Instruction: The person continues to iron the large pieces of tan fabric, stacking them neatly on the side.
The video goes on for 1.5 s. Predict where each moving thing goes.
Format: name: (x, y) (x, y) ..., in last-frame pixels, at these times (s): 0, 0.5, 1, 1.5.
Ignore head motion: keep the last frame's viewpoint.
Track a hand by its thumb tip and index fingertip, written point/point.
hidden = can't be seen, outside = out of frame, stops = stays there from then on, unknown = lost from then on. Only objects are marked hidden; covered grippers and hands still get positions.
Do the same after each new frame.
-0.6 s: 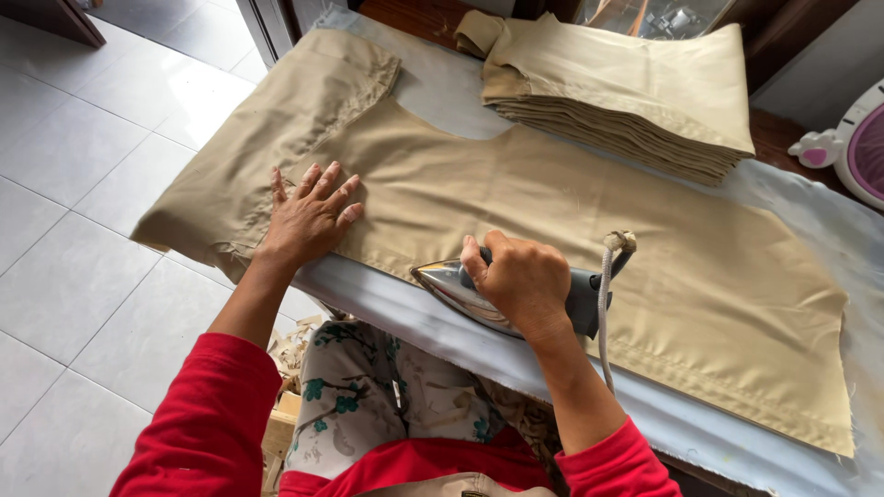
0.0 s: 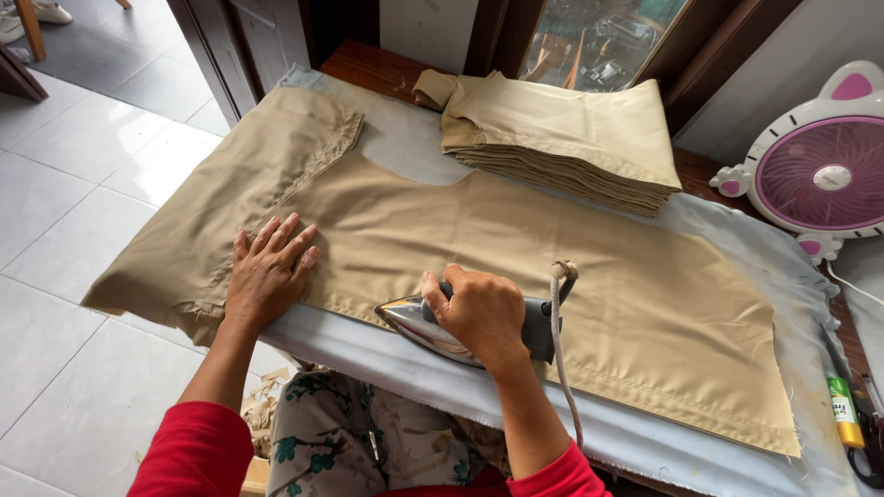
small green, white and yellow tube: (844, 410) (844, 410) (849, 403) (882, 422)
right hand: (431, 290)/(456, 298) (504, 345)/(500, 335) (853, 419)/(857, 436) outside

